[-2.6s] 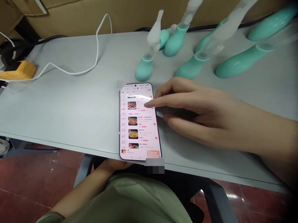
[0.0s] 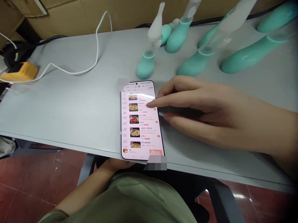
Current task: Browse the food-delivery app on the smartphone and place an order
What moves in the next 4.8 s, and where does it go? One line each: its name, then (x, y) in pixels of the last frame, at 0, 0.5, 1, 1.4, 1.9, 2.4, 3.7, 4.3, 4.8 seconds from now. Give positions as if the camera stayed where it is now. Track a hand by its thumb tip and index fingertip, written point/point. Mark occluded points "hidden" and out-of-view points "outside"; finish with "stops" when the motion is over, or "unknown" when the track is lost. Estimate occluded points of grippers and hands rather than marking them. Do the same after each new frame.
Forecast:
right hand: (168, 116)/(143, 112) (169, 117)/(144, 110) (171, 115)/(145, 113) (169, 115)/(143, 114) (169, 115)/(144, 112) (171, 117)/(146, 115) (169, 116)/(141, 109) (170, 119)/(145, 114) (168, 135)/(154, 135)

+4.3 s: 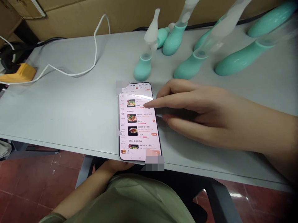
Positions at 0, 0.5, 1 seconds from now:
right hand: (167, 120)/(142, 115) (165, 136)/(151, 136) (167, 132)/(170, 137)

